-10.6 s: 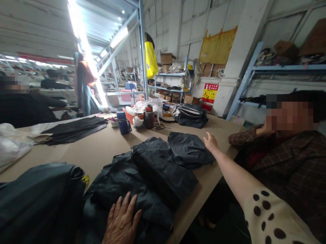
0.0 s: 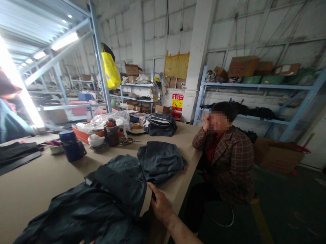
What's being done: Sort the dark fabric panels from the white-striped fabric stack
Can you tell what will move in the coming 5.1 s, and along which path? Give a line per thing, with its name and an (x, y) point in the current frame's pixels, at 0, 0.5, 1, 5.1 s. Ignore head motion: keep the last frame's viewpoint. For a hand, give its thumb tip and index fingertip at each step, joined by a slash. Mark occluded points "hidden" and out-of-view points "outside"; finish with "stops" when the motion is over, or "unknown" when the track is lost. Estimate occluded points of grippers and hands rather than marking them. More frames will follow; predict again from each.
dark fabric panel with white stripe: (121, 188) (117, 191) (81, 239) (115, 202)
right hand: (147, 198)/(147, 183) (147, 198)/(145, 188) (124, 225)/(117, 211) (147, 152)/(152, 157)

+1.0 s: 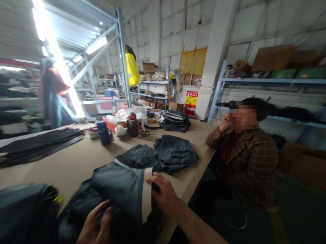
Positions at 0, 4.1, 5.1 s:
dark fabric panel with white stripe: (122, 191) (141, 174) (134, 192)
right hand: (149, 190)/(145, 179) (167, 139)/(170, 144) (135, 175)/(137, 171)

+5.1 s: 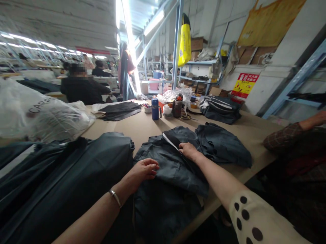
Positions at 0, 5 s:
dark fabric panel with white stripe: (176, 165) (195, 132)
left hand: (159, 165)/(157, 165) (159, 157)/(160, 158)
right hand: (178, 151)/(179, 148) (241, 122)/(242, 129)

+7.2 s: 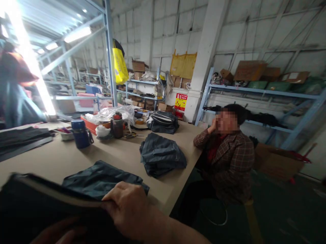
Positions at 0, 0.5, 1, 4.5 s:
right hand: (102, 208)/(101, 205) outside outside (169, 132)/(169, 132)

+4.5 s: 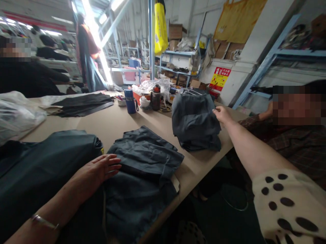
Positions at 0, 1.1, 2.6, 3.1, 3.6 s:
dark fabric panel with white stripe: (195, 119) (200, 139) stops
dark fabric panel with white stripe: (145, 156) (143, 158) (157, 169) (172, 183) (192, 202)
left hand: (115, 159)/(116, 157) (122, 162)/(121, 164) (162, 218)/(170, 196) unknown
right hand: (212, 109)/(211, 108) (162, 161)/(159, 161) (169, 169)/(165, 161) unknown

